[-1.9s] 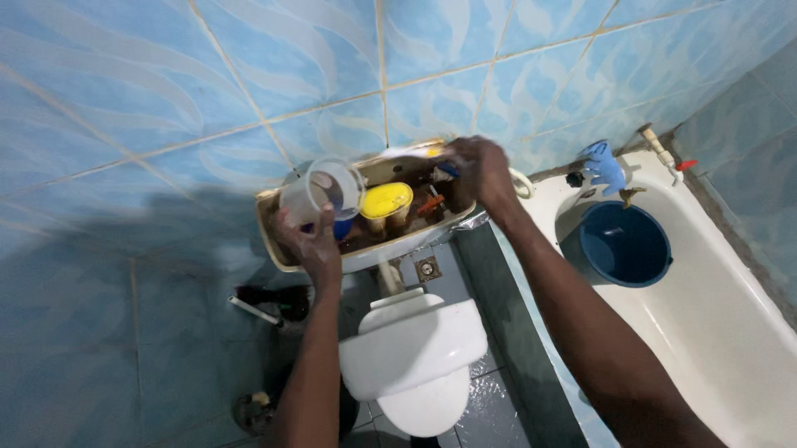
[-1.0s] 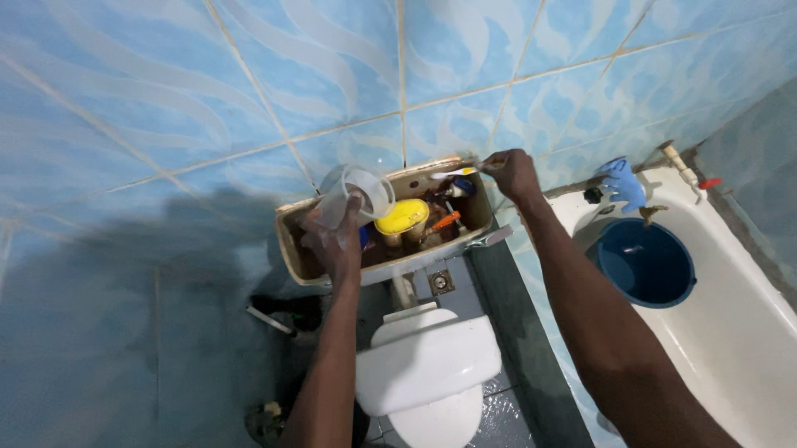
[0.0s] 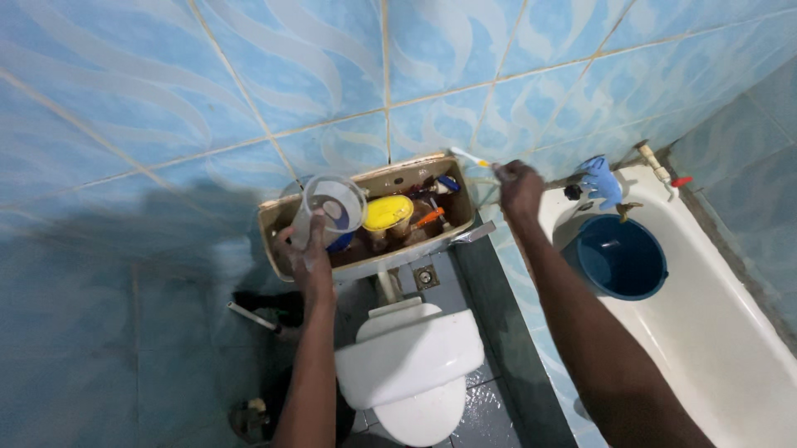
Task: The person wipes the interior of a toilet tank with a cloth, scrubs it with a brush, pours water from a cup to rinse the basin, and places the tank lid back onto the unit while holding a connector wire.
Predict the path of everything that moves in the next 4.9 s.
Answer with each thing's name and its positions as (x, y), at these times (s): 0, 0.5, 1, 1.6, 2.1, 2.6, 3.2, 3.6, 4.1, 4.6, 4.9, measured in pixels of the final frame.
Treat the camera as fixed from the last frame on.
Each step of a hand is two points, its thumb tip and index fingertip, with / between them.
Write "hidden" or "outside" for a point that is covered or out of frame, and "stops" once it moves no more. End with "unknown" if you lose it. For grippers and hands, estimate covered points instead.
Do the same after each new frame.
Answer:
clear plastic cup: (329, 209) (310, 249) (311, 288) (398, 395) (400, 438) (356, 431) (281, 433) (288, 414) (271, 415) (254, 404) (245, 420)
yellow and white toothbrush: (481, 163) (437, 183) (461, 207) (412, 404) (419, 431) (450, 317) (423, 262) (377, 279) (456, 249) (307, 282) (293, 238)
left hand: (319, 217)/(292, 230) (295, 264)/(274, 272) (294, 305)/(272, 302) (398, 407)/(361, 382) outside/(359, 421) outside/(313, 428) outside/(250, 443) (265, 437)/(259, 428) (250, 438)/(243, 431) (233, 430)/(229, 424) (226, 445)/(224, 436)
right hand: (492, 170)/(496, 172) (446, 193)/(450, 193) (466, 223)/(468, 229) (430, 420)/(425, 402) outside/(436, 440) (473, 338)/(467, 341) (429, 285)/(429, 278) (383, 311)/(383, 290) (453, 277)/(450, 273) (320, 308)/(319, 296) (310, 253)/(312, 252)

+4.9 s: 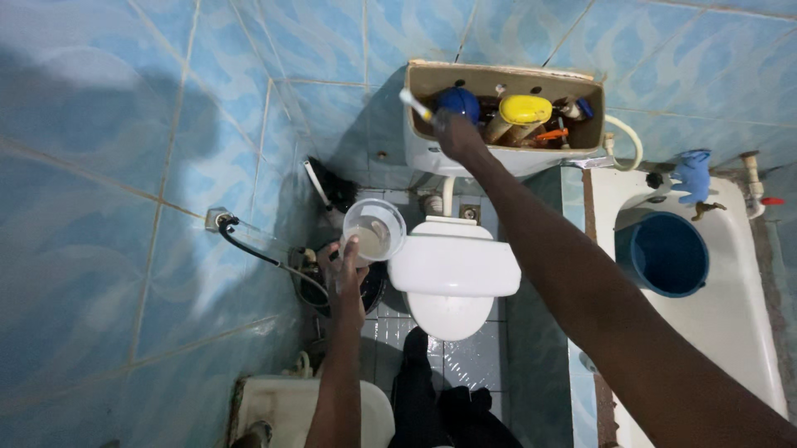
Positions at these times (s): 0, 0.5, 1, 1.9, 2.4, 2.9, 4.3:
clear plastic cup: (372, 231) (449, 292) (556, 422) (617, 432) stops
yellow and white toothbrush: (423, 112) (500, 323) outside (647, 447) stops
left hand: (353, 244)/(339, 243) (450, 300)/(430, 280) (588, 429)/(570, 395) (595, 437)/(572, 412) outside/(598, 433) outside outside
right hand: (437, 130)/(438, 131) (511, 327)/(514, 315) outside outside outside outside outside

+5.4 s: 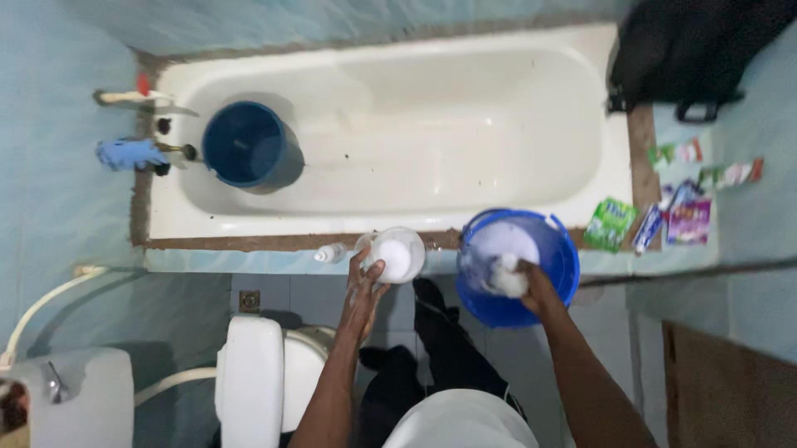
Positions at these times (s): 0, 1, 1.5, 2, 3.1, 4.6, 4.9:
translucent plastic cup: (395, 255) (267, 367) outside outside outside outside outside
white cloth: (504, 276) (254, 398) outside outside outside outside outside
left hand: (381, 264)/(367, 248) (252, 382)/(247, 349) outside outside outside outside outside
right hand: (512, 265)/(499, 258) (262, 391)/(233, 377) outside outside outside outside outside

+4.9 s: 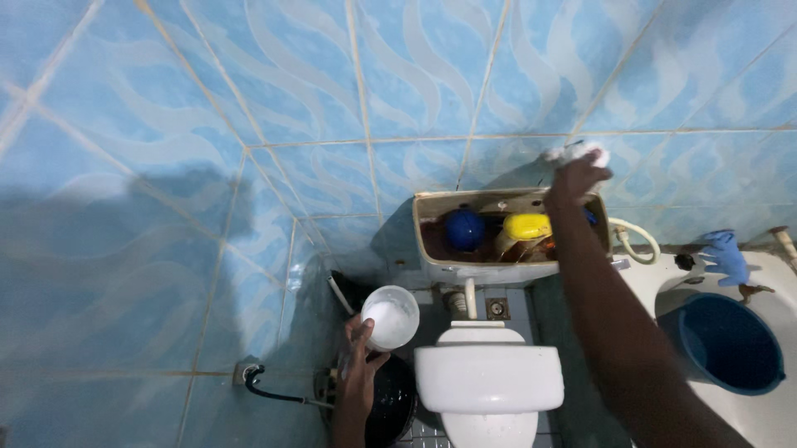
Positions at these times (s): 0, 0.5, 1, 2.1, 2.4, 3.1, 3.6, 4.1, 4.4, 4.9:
translucent plastic cup: (389, 317) (402, 302) (400, 297) (429, 323) (421, 330) (420, 329) (424, 330) (415, 335) (402, 339) (409, 339)
white cloth: (580, 154) (483, 166) (540, 180) (593, 264) (458, 269) (540, 242) (522, 240) (434, 256) (413, 213) (498, 257)
left hand: (366, 326)/(366, 319) (380, 308)/(375, 303) (380, 305)/(371, 302) (409, 328)/(400, 327) (400, 337)/(396, 334) (399, 336)/(398, 335) (403, 340)/(402, 335) (396, 342)/(389, 344) (382, 345)/(379, 344) (390, 347)/(382, 349)
right hand: (554, 150)/(560, 159) (490, 163)/(491, 154) (523, 174)/(529, 181) (598, 270)/(608, 259) (461, 289)/(464, 262) (535, 250)/(551, 231) (519, 253)/(525, 228) (445, 274)/(434, 251) (418, 229)/(407, 213) (508, 276)/(495, 265)

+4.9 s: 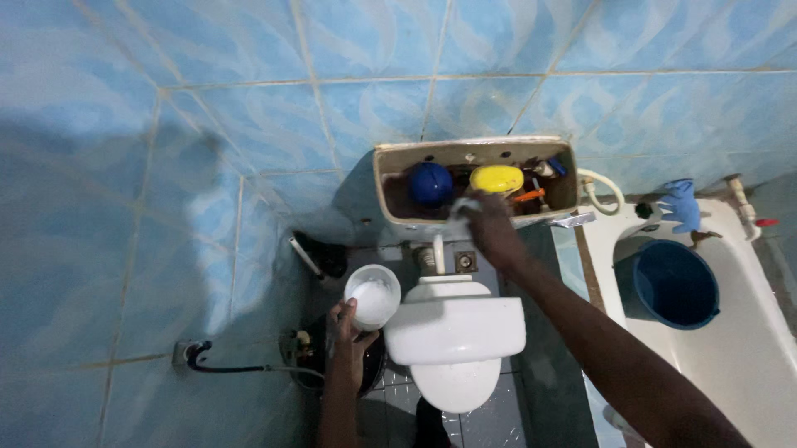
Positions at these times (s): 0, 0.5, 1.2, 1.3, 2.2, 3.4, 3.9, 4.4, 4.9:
clear plastic cup: hidden hidden outside outside outside outside outside (507, 385) (394, 186)
yellow and white toothbrush: hidden hidden hidden hidden outside outside outside outside (590, 376)
translucent plastic cup: (371, 296) (392, 281) (424, 290) (433, 298) (608, 441) (633, 416) stops
white cloth: (464, 208) (455, 227) (557, 187) (558, 210) (607, 444) (632, 417) stops
left hand: (351, 306)/(344, 307) (368, 292)/(364, 288) (403, 295)/(386, 294) (409, 302)/(398, 296) (588, 435)/(566, 409) outside outside (530, 441)/(520, 440) (388, 187)/(379, 191)
right hand: (475, 228)/(461, 216) (453, 246)/(456, 223) (562, 190)/(571, 176) (561, 211)/(570, 200) outside outside outside outside (610, 416)/(603, 406)

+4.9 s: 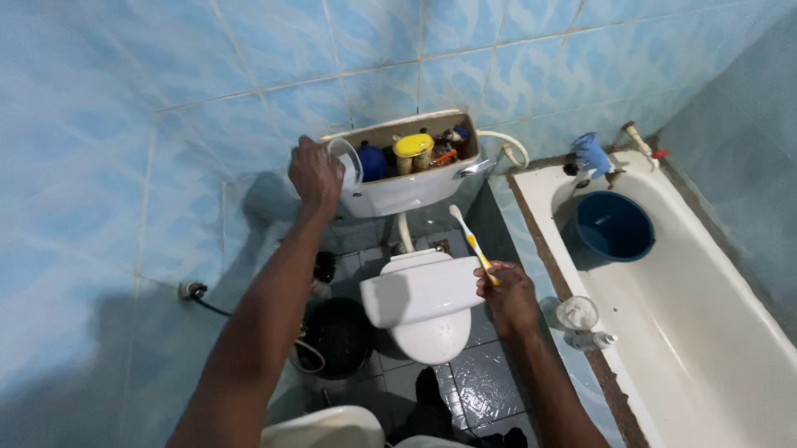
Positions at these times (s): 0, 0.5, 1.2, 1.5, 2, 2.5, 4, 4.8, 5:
clear plastic cup: (341, 164) (303, 128) (429, 192) (524, 309) (588, 420) (593, 406) (600, 396) stops
yellow and white toothbrush: (474, 244) (465, 217) (509, 233) (565, 330) (634, 442) (623, 421) (599, 404) stops
translucent plastic cup: (577, 315) (577, 315) (577, 315) (577, 315) (577, 315) (577, 315) (558, 306) (693, 425) (696, 432)
white cloth: (577, 316) (577, 316) (577, 316) (577, 316) (577, 316) (577, 316) (558, 306) (695, 429) (696, 435)
left hand: (329, 156)/(324, 160) (348, 141)/(344, 136) (410, 186)/(401, 177) (517, 299)/(510, 303) (595, 413)/(582, 405) (555, 385)/(548, 376) (541, 311)/(532, 304) (635, 406)/(619, 407) (639, 390)/(635, 402)
right hand: (495, 268)/(492, 266) (482, 238)/(483, 237) (532, 265)/(530, 260) (574, 334)/(575, 333) (638, 441)/(650, 445) (628, 418)/(640, 428) outside (627, 436)/(679, 413) (645, 445)/(695, 420)

